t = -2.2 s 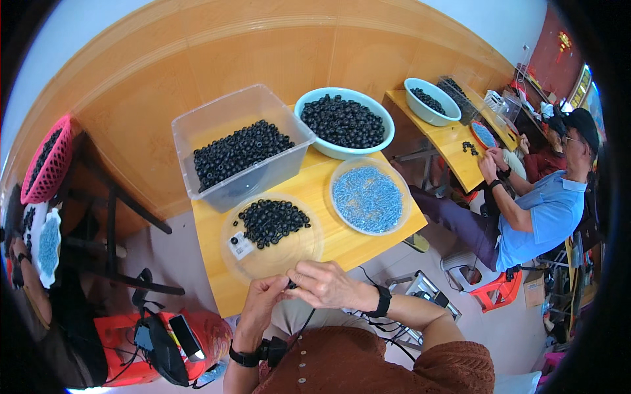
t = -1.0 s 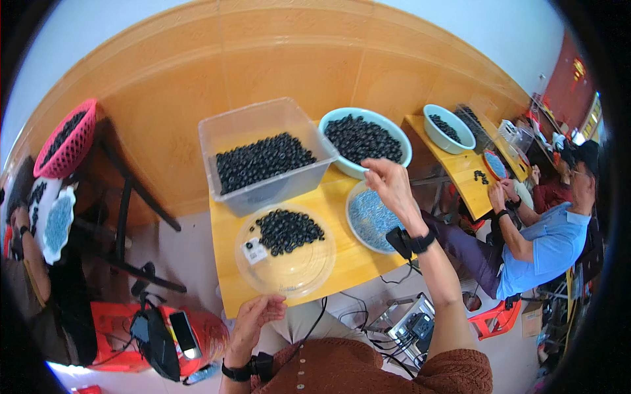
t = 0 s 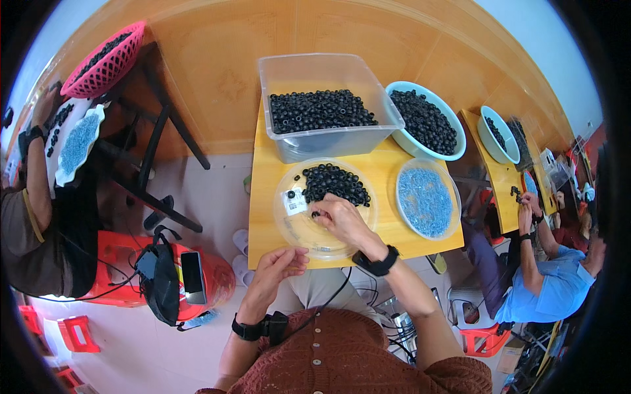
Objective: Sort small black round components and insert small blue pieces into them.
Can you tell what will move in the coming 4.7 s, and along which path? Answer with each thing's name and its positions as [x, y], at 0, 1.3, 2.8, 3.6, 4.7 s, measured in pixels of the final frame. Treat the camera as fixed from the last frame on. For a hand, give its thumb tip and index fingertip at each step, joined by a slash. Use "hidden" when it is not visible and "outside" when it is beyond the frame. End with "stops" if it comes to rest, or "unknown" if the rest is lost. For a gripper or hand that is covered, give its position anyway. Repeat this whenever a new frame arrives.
black round component: [315, 214] [292, 250] [290, 252] [296, 249] [314, 247]
left hand: [291, 251]/[305, 251] [287, 253]/[289, 243] [286, 255]/[286, 246] [291, 250]/[293, 242] [311, 251]/[311, 242]
right hand: [320, 221]/[316, 214] [313, 223]/[314, 220] [314, 203]/[312, 201] [324, 228]/[317, 226] [326, 249]/[319, 241]

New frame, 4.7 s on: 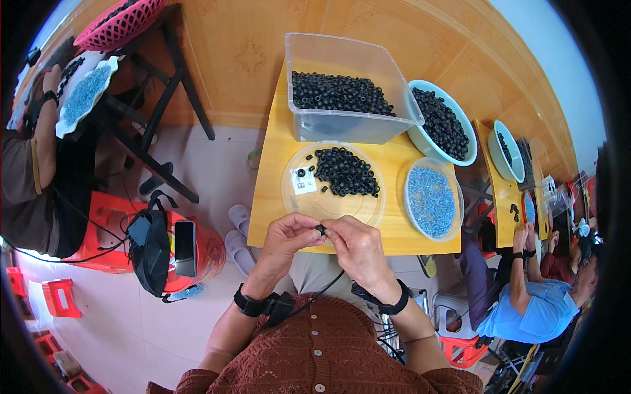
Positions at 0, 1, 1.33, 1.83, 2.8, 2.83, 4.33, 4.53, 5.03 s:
black round component: [320, 230] [318, 256] [322, 266] [324, 256] hidden hidden hidden hidden hidden
left hand: [317, 233]/[317, 223] [312, 251]/[313, 231] [318, 265]/[323, 238] [320, 247]/[324, 251] [279, 225]/[292, 226] stops
right hand: [333, 233]/[327, 223] [328, 256]/[321, 245] [323, 276]/[315, 258] [331, 263]/[330, 249] [348, 225]/[346, 221] [342, 229]/[340, 225] [332, 213]/[326, 205] [315, 217]/[303, 208] [323, 216]/[314, 213]

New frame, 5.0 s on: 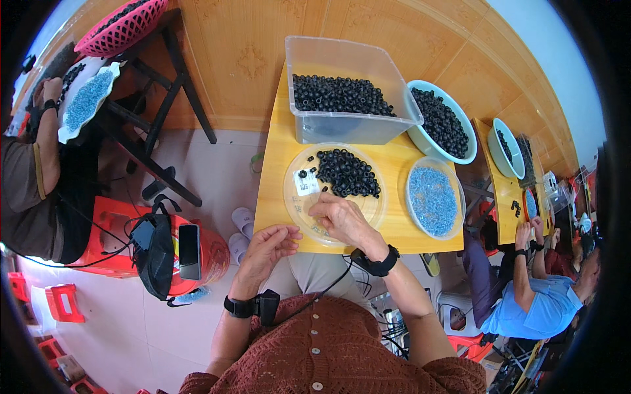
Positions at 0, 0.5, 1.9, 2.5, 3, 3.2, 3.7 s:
black round component: [303, 174] [303, 174] [303, 174] [305, 179] [328, 219] [329, 224] [332, 228]
right hand: [326, 218]/[317, 214] [323, 227]/[322, 223] [346, 236]/[343, 229] [337, 236]/[334, 229] [340, 229]/[340, 221] [341, 229]/[341, 220] [336, 232]/[339, 224]

